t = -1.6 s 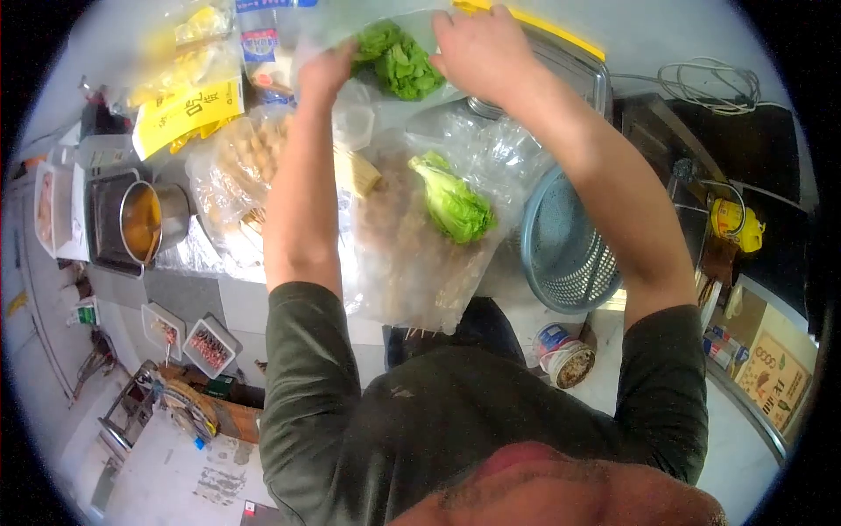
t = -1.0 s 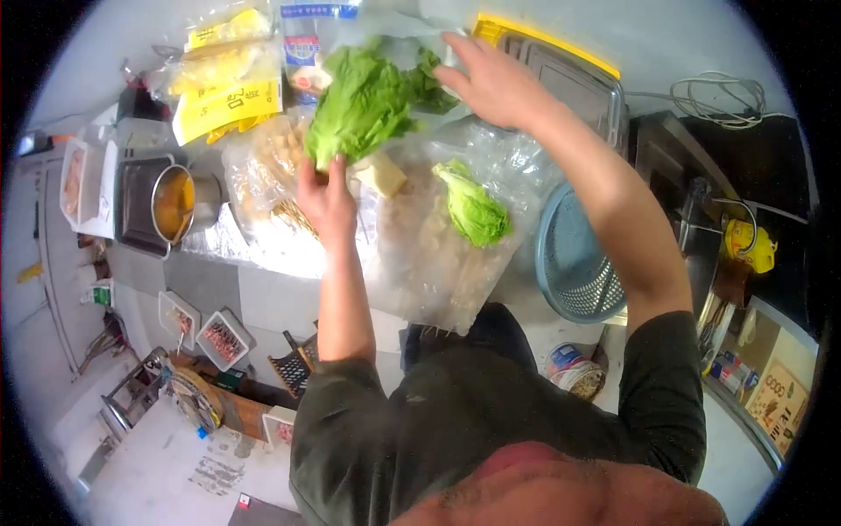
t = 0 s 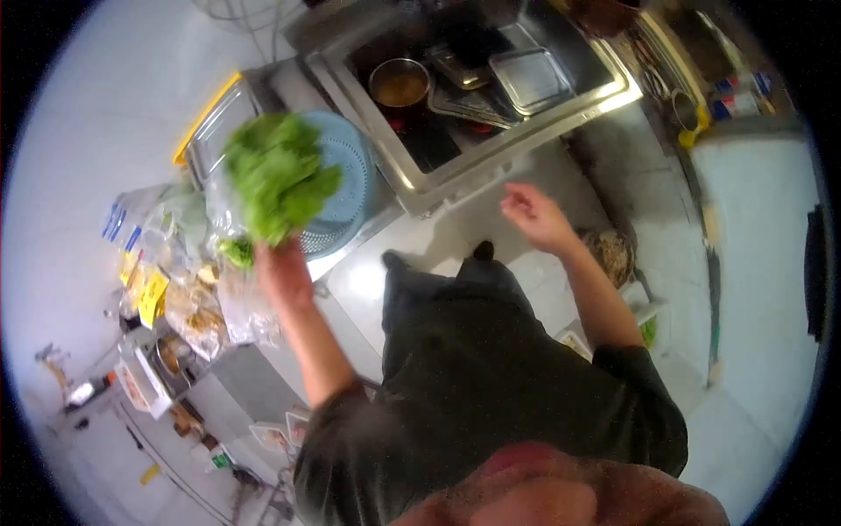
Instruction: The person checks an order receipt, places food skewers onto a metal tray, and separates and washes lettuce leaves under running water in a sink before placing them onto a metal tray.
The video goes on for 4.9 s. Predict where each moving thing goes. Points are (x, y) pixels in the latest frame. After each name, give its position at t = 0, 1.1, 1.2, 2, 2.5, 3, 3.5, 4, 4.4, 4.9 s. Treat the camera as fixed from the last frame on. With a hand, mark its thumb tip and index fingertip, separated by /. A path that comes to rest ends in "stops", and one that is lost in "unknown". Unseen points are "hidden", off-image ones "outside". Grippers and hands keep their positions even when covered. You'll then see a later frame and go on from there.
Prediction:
large head of green lettuce: (280, 175) (520, 41) (496, 60) (486, 81) (488, 53) (511, 38) (500, 25) (541, 22) (504, 14) (510, 17)
left hand: (263, 239)/(263, 217) (482, 59)/(495, 54) (474, 60)/(487, 49) (461, 79)/(465, 69) (469, 47)/(462, 48) (492, 28)/(486, 27) (479, 36)/(477, 38) outside (499, 10)/(485, 16) outside
right hand: (506, 210)/(504, 189) (556, 40)/(545, 25) (548, 71)/(535, 52) outside outside (496, 9)/(492, 26) (496, 9)/(493, 4) (527, 6)/outside (493, 7)/(494, 4) outside/(509, 1)

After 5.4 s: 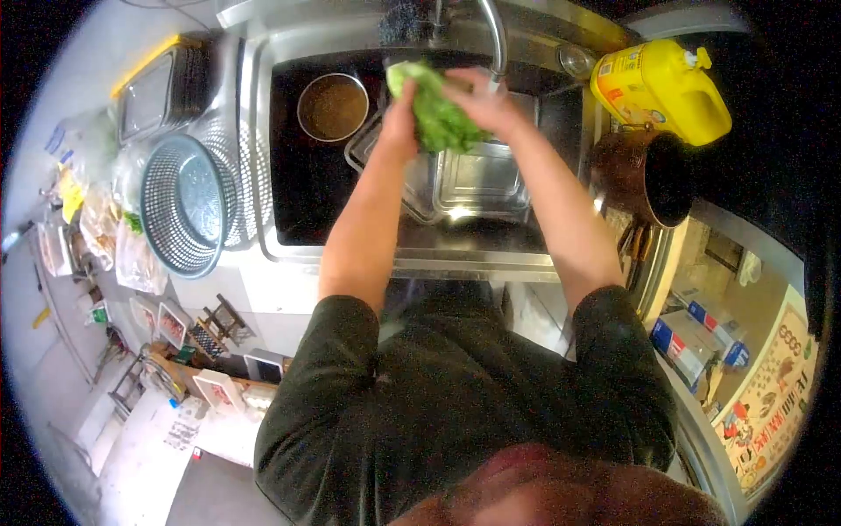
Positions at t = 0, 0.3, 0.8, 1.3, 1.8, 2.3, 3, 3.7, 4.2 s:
large head of green lettuce: (436, 110) (455, 114) (455, 104) (500, 101) (438, 113) (427, 135) (421, 141) (424, 167) (423, 187)
left hand: (403, 81)/(426, 86) (421, 82)/(451, 87) (425, 87)/(441, 86) (490, 81)/(485, 72) (452, 112)/(425, 95) (405, 120)/(403, 109) (392, 111)/(396, 88) (376, 141)/(390, 127) (379, 153)/(394, 140)
right hand: (449, 91)/(453, 80) (498, 109)/(495, 103) (482, 97)/(487, 90) (531, 39)/(526, 40) (477, 6)/(474, 9) (468, 36)/(462, 30) (455, 123)/(431, 119) (420, 157)/(460, 118) (428, 171)/(422, 124)

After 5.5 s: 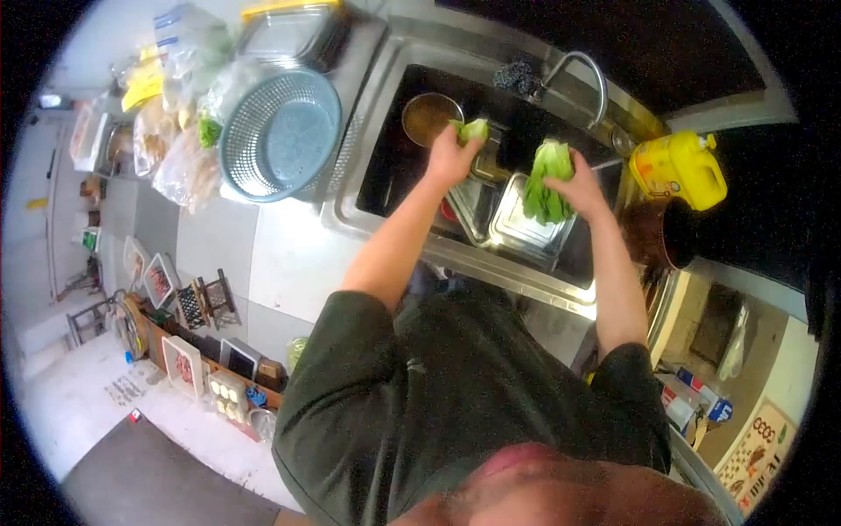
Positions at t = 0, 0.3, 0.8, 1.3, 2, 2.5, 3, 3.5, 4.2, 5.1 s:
large head of green lettuce: (548, 181) (538, 189) (502, 194) (467, 190) (491, 190) (501, 192) (509, 212) (524, 247) (562, 258) (442, 194)
blue plastic colander: (280, 135) (280, 135) (280, 135) (280, 135) (299, 128) (175, 124) stops
rectangular metal tray: (284, 32) (284, 32) (284, 32) (284, 32) (284, 32) (284, 32) (281, 35) (274, 42) (450, 113) (305, 170)
small torn lettuce leaf: (472, 131) (481, 130) (483, 123) (425, 116) hidden hidden hidden hidden hidden hidden
left hand: (481, 141)/(464, 134) (483, 141)/(468, 133) (493, 130)/(481, 131) (429, 118)/(432, 117) (240, 168)/(241, 178) (154, 171)/(162, 174) (282, 60)/(279, 61) (290, 50)/(290, 45) (409, 76)/(410, 88) (363, 195)/(355, 176)
right hand: (546, 181)/(566, 150) (539, 185)/(546, 155) (514, 181)/(509, 158) (482, 167)/(492, 156) (516, 172)/(511, 168) (526, 181)/(523, 176) (537, 211)/(536, 201) (551, 247)/(552, 243) (588, 265)/(584, 250) (462, 178)/(458, 163)

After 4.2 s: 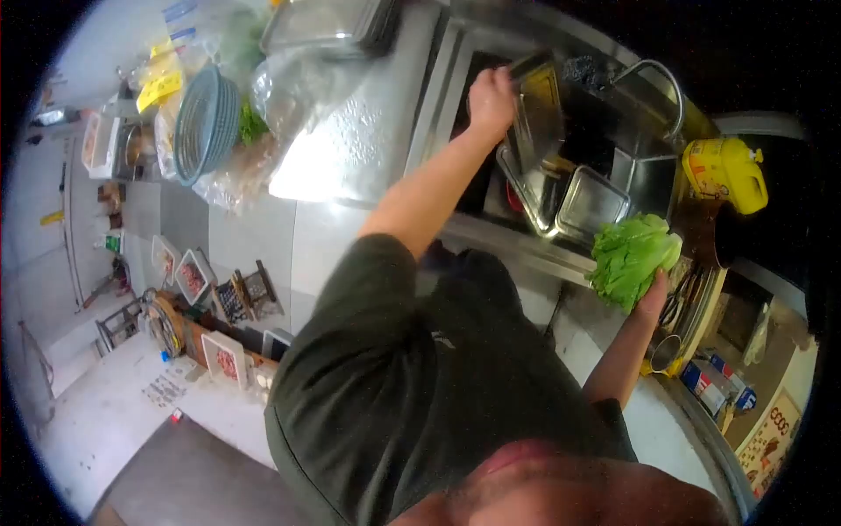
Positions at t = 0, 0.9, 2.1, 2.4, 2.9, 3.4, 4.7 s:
large head of green lettuce: (633, 259) (535, 198) (515, 199) (519, 200) (537, 211) (535, 220) (540, 231)
rectangular metal tray: (536, 112) (372, 164) stops
left hand: (510, 75)/(507, 87) (456, 198)/(443, 176) (362, 172)/(364, 167) (362, 168)/(362, 165) (345, 132)/(330, 121) (342, 119)/(338, 114) (361, 114)/(360, 112)
right hand: (657, 268)/(652, 252) (559, 186)/(549, 166) (530, 174)/(519, 161) (536, 176)/(526, 163) (555, 191)/(552, 177) (556, 203)/(551, 186) (564, 219)/(561, 200)

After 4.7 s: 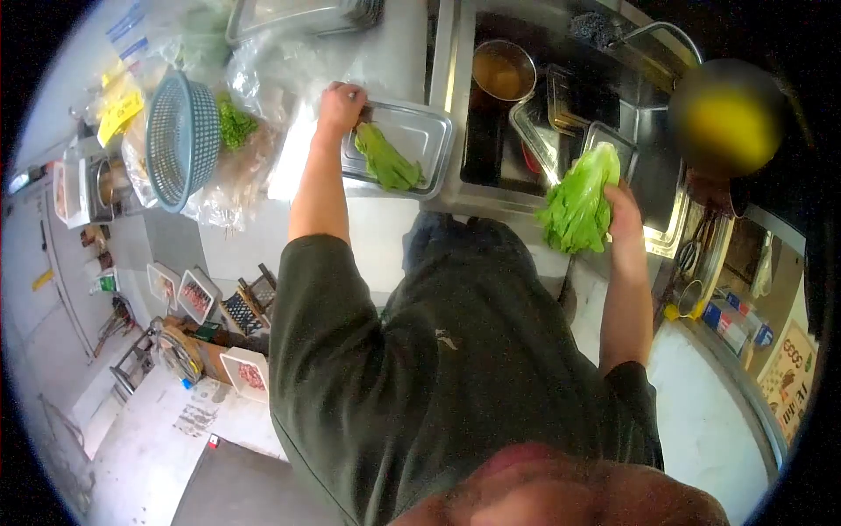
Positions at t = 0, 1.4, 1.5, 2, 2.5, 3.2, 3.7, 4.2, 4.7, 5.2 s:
large head of green lettuce: (581, 200) (580, 195) (580, 195) (602, 202) (663, 215) (675, 215) (679, 208) (677, 194) (674, 183) (665, 173)
rectangular metal tray: (392, 149) (388, 147) (390, 147) (399, 133) stops
left hand: (362, 93)/(360, 91) (342, 89)/(340, 89) (346, 91)/(342, 90) (414, 48)/(432, 57) (649, 87)/(640, 75) (632, 47)/(629, 44) (660, 113)/(648, 112) (618, 47)/(630, 43) (631, 49)/(635, 43) (644, 86)/(638, 77)
right hand: (605, 186)/(597, 166) (607, 179)/(596, 155) (605, 179)/(594, 155) (627, 197)/(618, 182) (683, 214)/(671, 195) (694, 213)/(682, 197) (698, 207)/(686, 189) (694, 192)/(681, 175) (690, 177)/(675, 163) (679, 163)/(666, 153)

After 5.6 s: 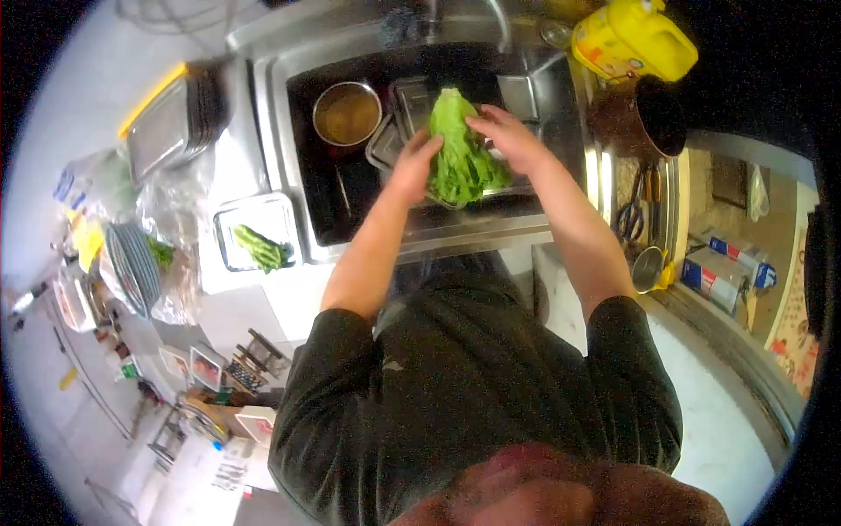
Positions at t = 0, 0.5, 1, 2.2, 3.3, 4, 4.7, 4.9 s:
large head of green lettuce: (460, 149) (416, 165) (404, 171) (408, 168) (383, 187) (417, 175) stops
broad lettuce leaf: hidden hidden hidden (347, 193) (252, 249) stops
left hand: (439, 136)/(438, 131) (401, 185)/(381, 150) (363, 190)/(365, 187) (341, 161)/(357, 157) (304, 222)/(299, 203) (390, 205)/(378, 184) (374, 197)/(361, 181) (378, 197)/(360, 172)
right hand: (472, 116)/(476, 110) (419, 134)/(417, 130) (400, 145)/(399, 132) (397, 174)/(392, 123) (378, 167)/(372, 139) (425, 126)/(427, 113) (402, 142)/(438, 106) (393, 151)/(431, 111)

